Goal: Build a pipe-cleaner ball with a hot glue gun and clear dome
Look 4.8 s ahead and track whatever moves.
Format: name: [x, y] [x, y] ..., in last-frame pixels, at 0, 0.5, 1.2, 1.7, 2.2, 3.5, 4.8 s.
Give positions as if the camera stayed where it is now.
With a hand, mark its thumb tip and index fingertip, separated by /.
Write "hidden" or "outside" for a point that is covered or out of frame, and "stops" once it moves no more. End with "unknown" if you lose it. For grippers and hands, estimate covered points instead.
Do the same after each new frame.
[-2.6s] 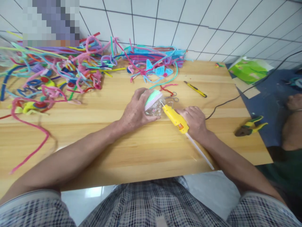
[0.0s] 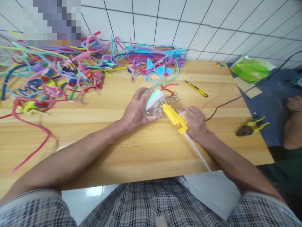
yellow hot glue gun: [175, 119] [177, 118] [176, 119] [175, 117] [182, 111] [178, 116] [192, 99]
left hand: [158, 117]/[154, 90] [157, 117]/[154, 90] [158, 117]/[154, 90] [158, 117]/[154, 90] [157, 117]/[152, 90] [157, 118]/[151, 90] [156, 117]/[148, 91]
right hand: [177, 120]/[173, 111] [177, 118]/[175, 112] [177, 120]/[174, 112] [178, 118]/[174, 112] [182, 113]/[179, 107] [177, 116]/[174, 112] [195, 91]/[194, 88]

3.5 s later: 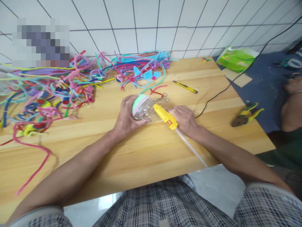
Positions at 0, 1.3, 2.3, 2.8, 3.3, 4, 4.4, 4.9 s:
yellow hot glue gun: [166, 117] [177, 100] stops
yellow and black utility knife: [186, 87] [185, 84] [158, 103] [158, 105] [159, 104] [158, 105] stops
right hand: [168, 116]/[165, 113] [185, 89]/[183, 86] [157, 104]/[159, 107] [157, 107]/[159, 112] [158, 106]/[161, 110] [156, 107]/[160, 112] [160, 109]/[156, 109] [160, 109]/[154, 105]

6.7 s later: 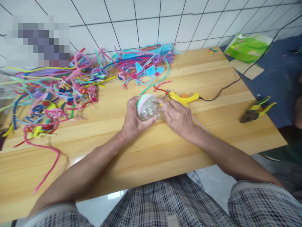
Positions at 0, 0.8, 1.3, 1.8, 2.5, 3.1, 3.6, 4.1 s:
clear plastic ball wrapped with green and lilac pipe cleaners: [149, 108] [149, 108] [150, 108] [150, 108] [154, 110] stops
yellow and black utility knife: [162, 105] [163, 105] [162, 104] [163, 104] [169, 110] [173, 104] stops
left hand: [156, 119]/[142, 98] [158, 118]/[144, 98] [159, 118]/[144, 98] [158, 118]/[144, 98] [162, 123]/[151, 101] stops
right hand: [163, 108]/[157, 99] [165, 107]/[157, 99] [165, 106]/[157, 99] [164, 105]/[157, 100] [167, 105]/[163, 108] [165, 104]/[165, 106] [167, 105]/[168, 108] [166, 105]/[171, 108]

